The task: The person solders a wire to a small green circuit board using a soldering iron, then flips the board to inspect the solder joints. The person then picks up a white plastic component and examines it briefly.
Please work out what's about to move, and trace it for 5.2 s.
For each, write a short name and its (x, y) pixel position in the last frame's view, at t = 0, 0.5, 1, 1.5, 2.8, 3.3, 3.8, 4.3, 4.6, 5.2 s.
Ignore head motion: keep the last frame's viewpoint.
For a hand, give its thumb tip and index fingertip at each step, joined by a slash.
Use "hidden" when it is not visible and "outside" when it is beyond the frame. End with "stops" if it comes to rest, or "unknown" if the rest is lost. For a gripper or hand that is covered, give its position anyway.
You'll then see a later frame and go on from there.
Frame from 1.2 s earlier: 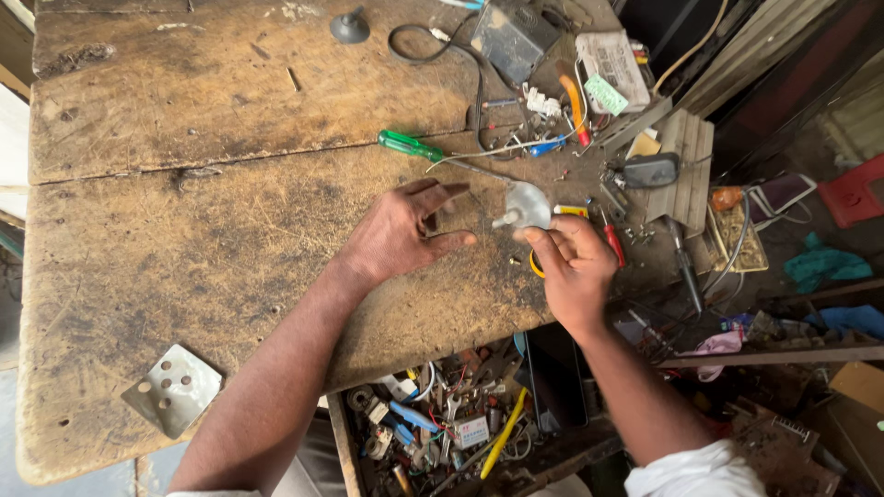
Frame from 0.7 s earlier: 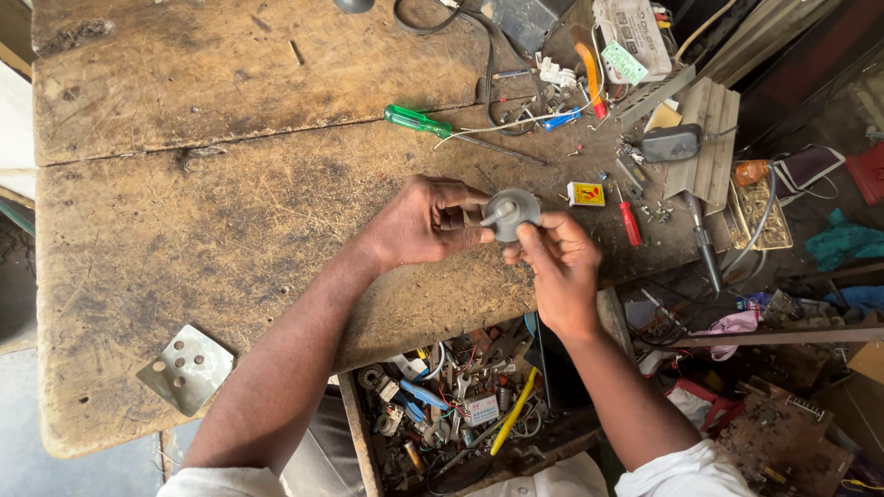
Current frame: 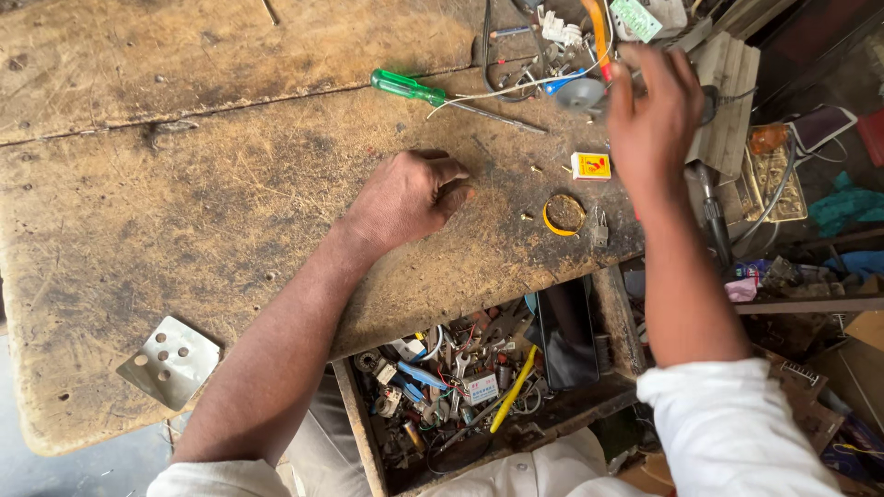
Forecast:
grey round disc with stem: (583, 95) (569, 113) stops
white plastic component: (559, 29) (556, 24) (485, 170) (486, 194) (483, 192) (489, 194) (490, 199) (496, 192) (499, 194) (491, 189)
left hand: (465, 193)/(468, 178) (460, 179)/(457, 168) (487, 195)/(488, 130) (478, 205)/(484, 173) (476, 204)/(481, 172) (479, 215)/(483, 182) (483, 217)/(484, 185) (482, 200)/(484, 161) (485, 216)/(493, 175) (491, 210)/(501, 167)
right hand: (619, 69)/(621, 52) (560, 28)/outside (507, 192)/(500, 170) (529, 205)/(511, 184) (561, 201)/(561, 196) (506, 219)/(514, 194) (502, 228)/(514, 214) (499, 223)/(525, 189) (502, 221)/(524, 190) (501, 221)/(514, 199)

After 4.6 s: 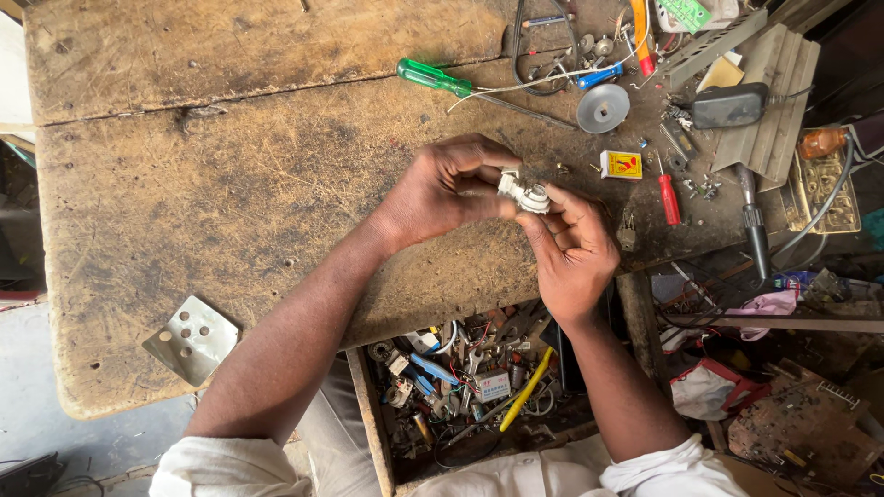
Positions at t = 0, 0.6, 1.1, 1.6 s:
left hand: (509, 212)/(519, 170) (515, 205)/(528, 162) (507, 206)/(534, 158) (509, 207)/(524, 175)
right hand: (526, 218)/(551, 187) (525, 218)/(539, 196) (528, 215)/(550, 184) (517, 216)/(534, 180)

